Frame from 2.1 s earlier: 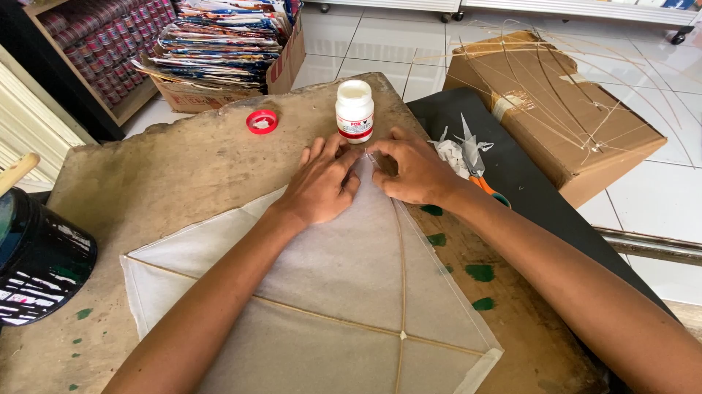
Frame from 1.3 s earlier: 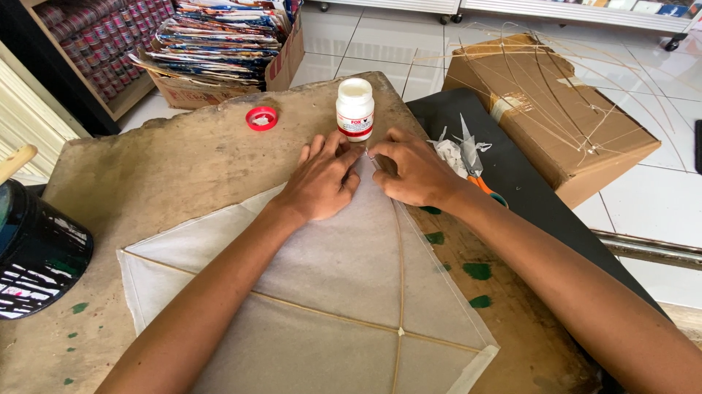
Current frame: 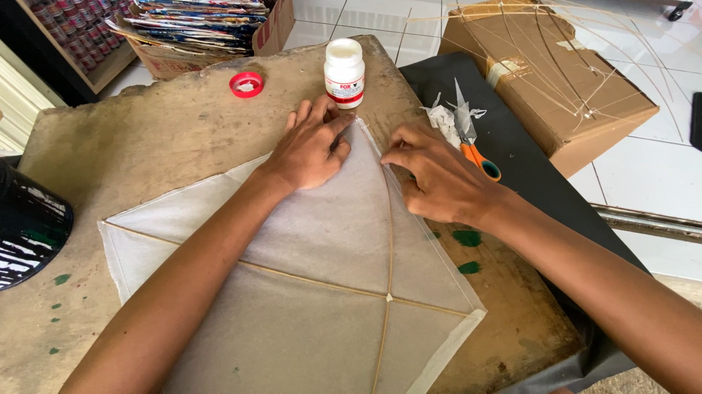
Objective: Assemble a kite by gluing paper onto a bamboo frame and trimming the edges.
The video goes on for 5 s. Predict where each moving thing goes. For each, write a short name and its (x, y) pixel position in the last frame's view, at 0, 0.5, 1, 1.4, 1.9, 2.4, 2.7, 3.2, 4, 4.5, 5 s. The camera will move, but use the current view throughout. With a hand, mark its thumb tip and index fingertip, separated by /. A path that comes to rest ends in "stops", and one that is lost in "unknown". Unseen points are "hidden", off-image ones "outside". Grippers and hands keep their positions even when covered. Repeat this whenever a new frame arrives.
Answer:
left hand: (344, 144)/(353, 124) (344, 143)/(353, 124) (343, 144)/(352, 125) (344, 144)/(352, 126) (343, 144)/(352, 125) (344, 145)/(352, 124) (345, 144)/(352, 124) (346, 144)/(354, 122) (348, 102)/(313, 63) (338, 90)/(329, 60) (339, 93)/(329, 61)
right hand: (416, 182)/(384, 165) (419, 167)/(384, 134) (391, 144)/(366, 118) (387, 143)/(361, 121) (395, 149)/(363, 124) (405, 159)/(369, 137) (423, 172)/(381, 143) (432, 188)/(388, 165) (348, 76)/(347, 41) (335, 89)/(336, 64) (336, 90)/(338, 60)

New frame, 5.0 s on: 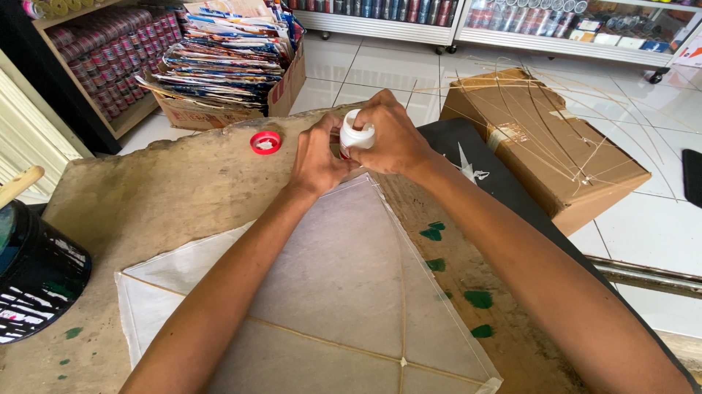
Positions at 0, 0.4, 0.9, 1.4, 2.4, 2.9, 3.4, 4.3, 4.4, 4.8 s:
left hand: (355, 158)/(346, 131) (363, 158)/(343, 129) (382, 219)/(390, 206) (383, 228)/(394, 219) (380, 230)/(394, 219) (379, 230)/(394, 219) (377, 231)/(393, 219) (384, 230)/(399, 218) (384, 229)/(400, 217) (378, 233)/(393, 200)
right hand: (352, 155)/(355, 130) (374, 170)/(376, 132) (416, 240)/(411, 213) (430, 233)/(402, 219) (454, 258)/(410, 244) (455, 259)/(416, 246) (437, 251)/(399, 226) (475, 276)/(434, 265) (482, 272)/(435, 259) (450, 229)/(430, 212)

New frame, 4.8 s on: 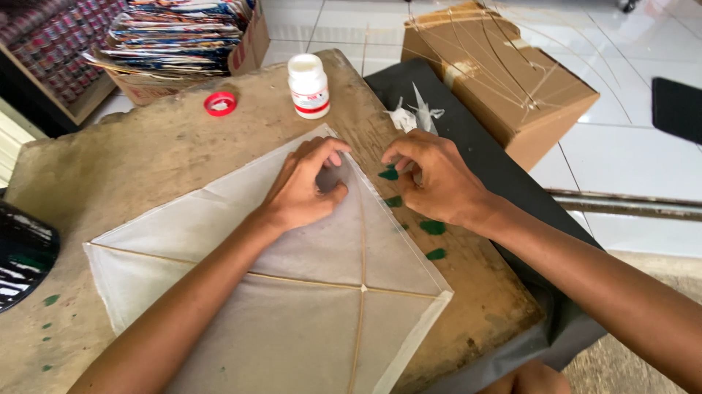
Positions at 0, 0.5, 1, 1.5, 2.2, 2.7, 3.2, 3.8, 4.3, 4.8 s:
white glue jar with red label: (308, 86) (306, 82) (305, 75) (306, 74) (305, 71) (301, 77) stops
left hand: (339, 187)/(350, 152) (311, 115)/(277, 64) (309, 96)/(281, 52) (303, 96)/(283, 56) (314, 101)/(282, 57) (346, 177)/(359, 172) (343, 187)/(360, 174) stops
right hand: (406, 175)/(386, 160) (317, 91)/(309, 53) (301, 95)/(301, 74) (302, 98)/(300, 78) (336, 112)/(332, 81) (396, 172)/(377, 165) (402, 173)/(373, 174) (405, 176)/(369, 175) (406, 179)/(368, 180) (422, 195)/(384, 203)

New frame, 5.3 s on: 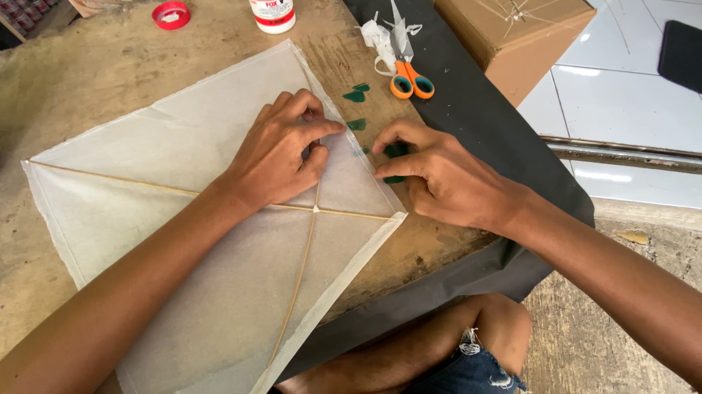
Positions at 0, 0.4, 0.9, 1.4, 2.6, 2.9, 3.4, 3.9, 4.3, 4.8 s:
white glue jar with red label: (272, 12) (272, 12) (272, 12) (272, 12) outside outside outside stops
left hand: (315, 147)/(338, 133) (316, 142)/(338, 130) (318, 144)/(340, 131) (321, 145)/(347, 129) (282, 32)/outside (284, 25)/outside (275, 21)/outside (276, 21)/outside stops
right hand: (417, 168)/(371, 183) (428, 173)/(374, 183) (424, 172)/(374, 178) (425, 160)/(390, 167) (325, 54)/(322, 21) (263, 6)/outside (265, 14)/outside (266, 19)/(264, 1) (267, 21)/(266, 0) (267, 19)/outside

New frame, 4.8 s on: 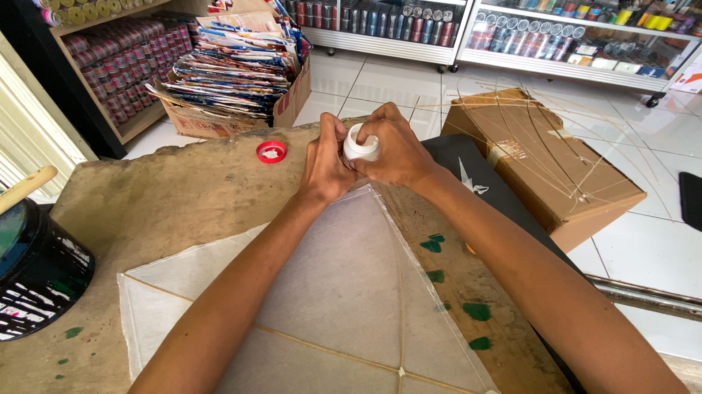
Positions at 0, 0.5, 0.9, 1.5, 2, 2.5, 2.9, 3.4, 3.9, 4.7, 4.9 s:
left hand: (362, 167)/(342, 133) (368, 165)/(340, 134) (363, 164)/(343, 125) (402, 278)/(382, 283) stops
right hand: (356, 166)/(358, 146) (361, 165)/(372, 132) (390, 206)/(395, 175) (431, 247)/(428, 217) (432, 250)/(424, 223) (435, 256)/(417, 228) (437, 256)/(412, 227) (438, 257)/(411, 222) (426, 265)/(410, 224) (422, 262)/(408, 223) (421, 260)/(407, 221)

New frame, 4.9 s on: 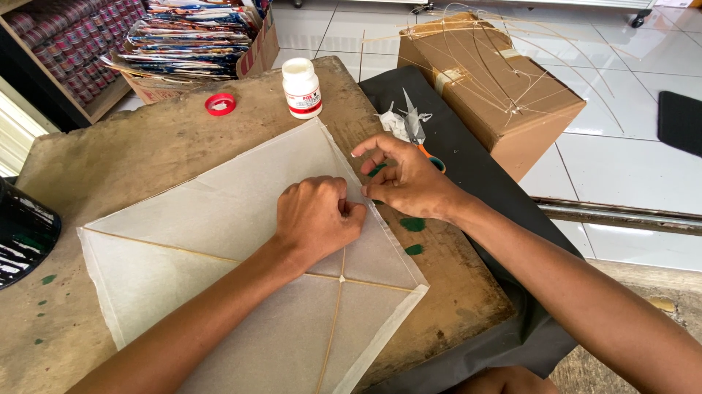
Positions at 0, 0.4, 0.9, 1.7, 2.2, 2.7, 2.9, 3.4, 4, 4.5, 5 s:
white paper kite with bamboo frame: (258, 259) (245, 257) (232, 252) (226, 246) stops
left hand: (346, 208)/(336, 217) (335, 201)/(321, 209) (315, 192)/(306, 199) (332, 226)/(345, 208) (329, 227)/(350, 208) (330, 226)/(352, 208) (331, 226)/(352, 208) (328, 226)/(350, 208) (326, 219)/(351, 203) stops
right hand: (368, 189)/(353, 153) (369, 182)/(354, 152) (371, 184)/(353, 161) (381, 212)/(362, 202) (384, 211)/(360, 204) (387, 210)/(359, 204) (386, 209)/(356, 206) (395, 213)/(362, 218) (407, 223)/(379, 232) (408, 222)/(374, 227) (414, 219)/(376, 223)

